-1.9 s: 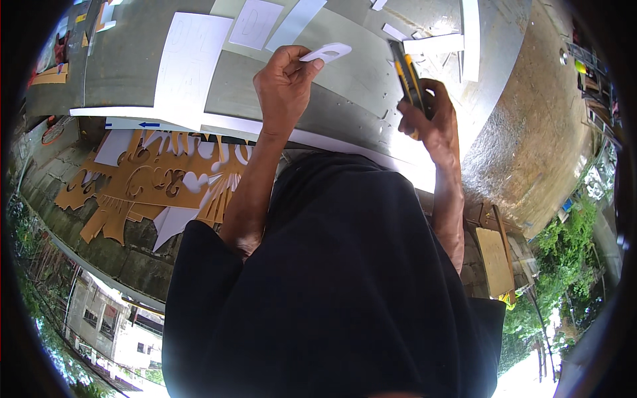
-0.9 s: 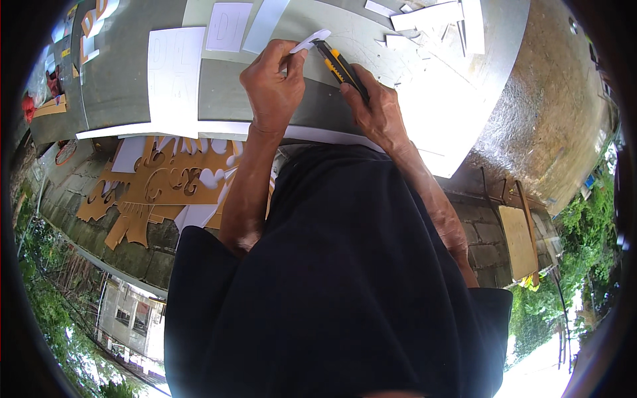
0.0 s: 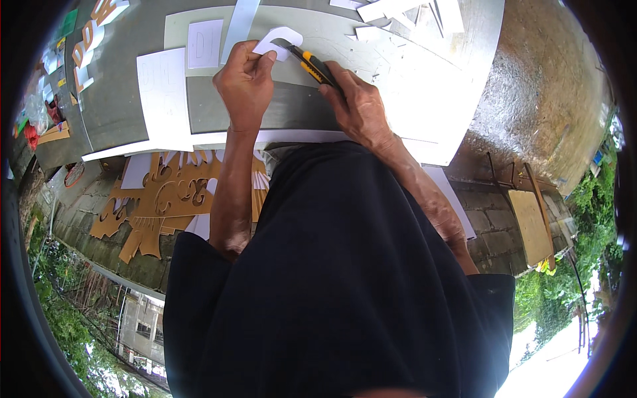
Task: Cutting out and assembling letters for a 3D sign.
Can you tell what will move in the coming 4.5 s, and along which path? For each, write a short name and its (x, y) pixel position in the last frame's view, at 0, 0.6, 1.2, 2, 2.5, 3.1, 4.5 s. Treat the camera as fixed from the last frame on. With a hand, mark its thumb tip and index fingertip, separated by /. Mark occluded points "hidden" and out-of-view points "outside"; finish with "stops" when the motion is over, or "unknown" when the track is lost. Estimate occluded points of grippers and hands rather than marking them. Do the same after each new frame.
flat white letter D cutout: (279, 43) (308, 59) (334, 72) (331, 92) (332, 83) (327, 86) (333, 90)
yellow and black utility knife: (315, 68) (370, 53) (347, 65) stops
left hand: (272, 52)/(264, 47) (295, 63)/(288, 36) (318, 72)/(315, 45) (319, 87)/(327, 55) (320, 79)/(328, 56) (315, 80)/(321, 51) (319, 83)/(322, 59)
right hand: (322, 92)/(327, 65) (339, 81)/(353, 57) (336, 81)/(334, 83) (333, 96)/(327, 100) (341, 91)/(331, 93) (329, 78)/(324, 77) (346, 73)/(336, 70)

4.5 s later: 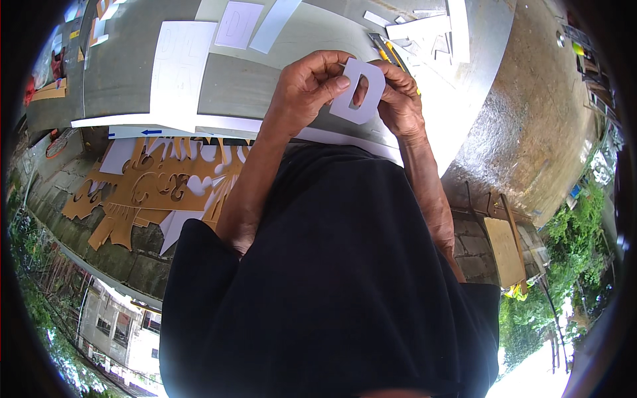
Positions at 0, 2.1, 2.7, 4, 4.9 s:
flat white letter D cutout: (358, 91) (328, 55) (333, 54) stops
yellow and black utility knife: (391, 57) (401, 93) (379, 74) (367, 70) (365, 70)
left hand: (349, 81)/(354, 62) (333, 67)/(318, 37) (342, 69)/(345, 53) (345, 69)/(347, 53) (347, 70)/(346, 54)
right hand: (374, 78)/(364, 74) (400, 90)/(386, 97) (372, 93)/(383, 81) (367, 91)/(377, 80) (364, 94)/(376, 81)

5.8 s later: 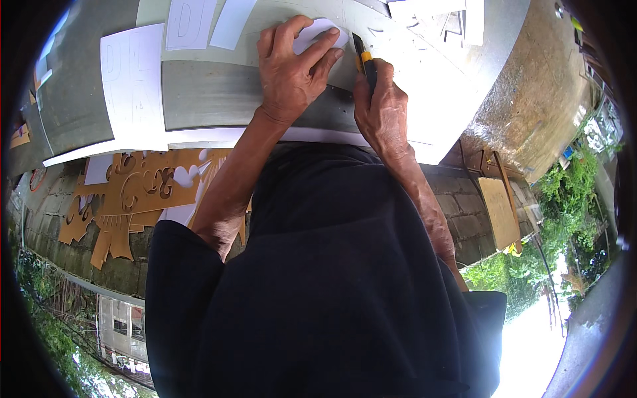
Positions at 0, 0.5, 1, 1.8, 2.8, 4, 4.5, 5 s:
yellow and black utility knife: (367, 65) (365, 65) (361, 64) (389, 92) (365, 67) (363, 67) (363, 66) (356, 66)
left hand: (337, 53)/(337, 36) (336, 54)/(337, 36) (336, 53)/(338, 35) (293, 39)/(324, 17) (331, 49)/(322, 22) stops
right hand: (360, 81)/(372, 67) (359, 81)/(371, 67) (355, 81)/(365, 72) (384, 90)/(387, 89) (359, 78)/(370, 69) (357, 79)/(368, 68) (357, 78)/(367, 68) (354, 82)/(365, 83)

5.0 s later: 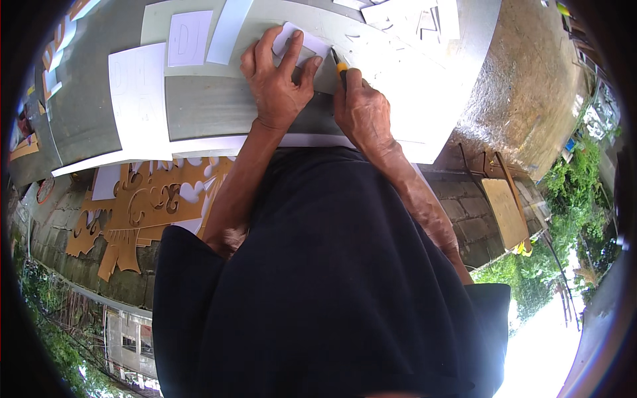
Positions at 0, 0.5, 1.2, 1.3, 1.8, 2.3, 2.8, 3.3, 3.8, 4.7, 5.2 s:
flat white letter D cutout: (302, 46) (302, 41) (307, 39) (307, 40) (307, 40) (307, 41) (308, 41) (309, 42) (304, 39) (303, 33) (328, 31)
yellow and black utility knife: (342, 72) (353, 74) (348, 71) (348, 71) (348, 70) (347, 72) (347, 71) (345, 69) (378, 71) (406, 62) (406, 62)
right hand: (341, 87)/(352, 87) (348, 88)/(360, 89) (339, 83)/(354, 81) (339, 83)/(354, 82) (339, 84)/(354, 82) (340, 84)/(354, 82) (340, 84)/(352, 80) (338, 84)/(350, 82) (366, 78)/(382, 77) (313, 62)/(317, 44) (355, 40)/(345, 35)

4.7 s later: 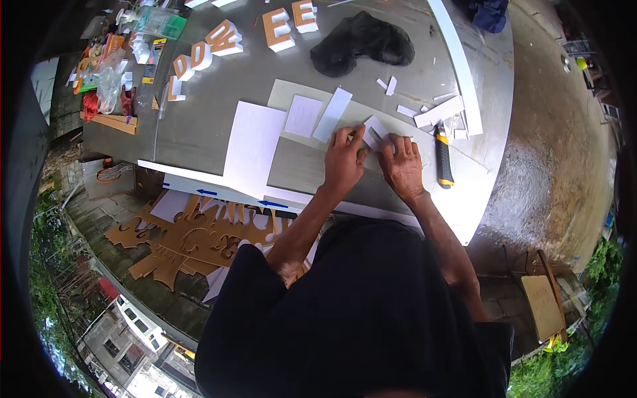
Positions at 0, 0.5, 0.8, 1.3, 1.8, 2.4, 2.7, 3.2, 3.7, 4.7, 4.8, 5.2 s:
flat white letter D cutout: (375, 133) (391, 133) (397, 142) (391, 136) (403, 136) (361, 147) (361, 147) (369, 144) (374, 146) (378, 153) (376, 154) (382, 140)
left hand: (365, 152)/(365, 129) (377, 139)/(376, 141) (373, 147)/(368, 144) (306, 147)/(301, 136) (310, 147)/(305, 135) (313, 148)/(309, 134) (315, 148)/(311, 134) (316, 150)/(311, 135) (265, 147)/(241, 129) (222, 48)/(203, 48) (225, 46)/(205, 48) (219, 52)/(204, 48)
right hand: (381, 156)/(384, 143) (408, 140)/(402, 136) (406, 143)/(402, 152) (401, 143)/(396, 147) (401, 149)/(408, 138) (367, 168)/(383, 143) (368, 161)/(376, 137) (371, 159)/(384, 135) (374, 163)/(387, 139) (376, 170)/(390, 145) (375, 170)/(390, 146) (384, 149)/(396, 140)

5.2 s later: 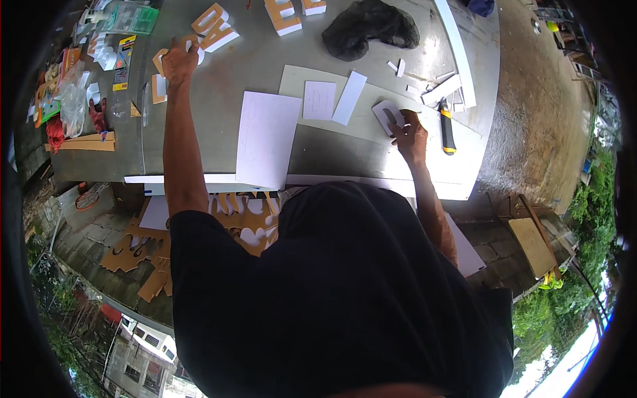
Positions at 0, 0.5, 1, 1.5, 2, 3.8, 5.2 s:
flat white letter D cutout: (388, 116) (381, 109) (345, 89) (347, 116) (350, 138) hidden hidden
3D letter D with brown face and white sides: (191, 50) (191, 70) (328, 97) (329, 122) (336, 143) (383, 108) (371, 127)
left hand: (200, 41)/(181, 39) (201, 72)/(168, 63) (331, 111)/(299, 76) (338, 123)/(326, 90) (329, 134)/(345, 94) (376, 137)/(345, 87) (372, 127)/(363, 107)
right hand: (392, 125)/(400, 115) (393, 114)/(389, 112) (356, 105)/(358, 98) (342, 142)/(350, 125) (348, 174)/(351, 104) (401, 127)/(385, 113) (375, 159)/(379, 99)

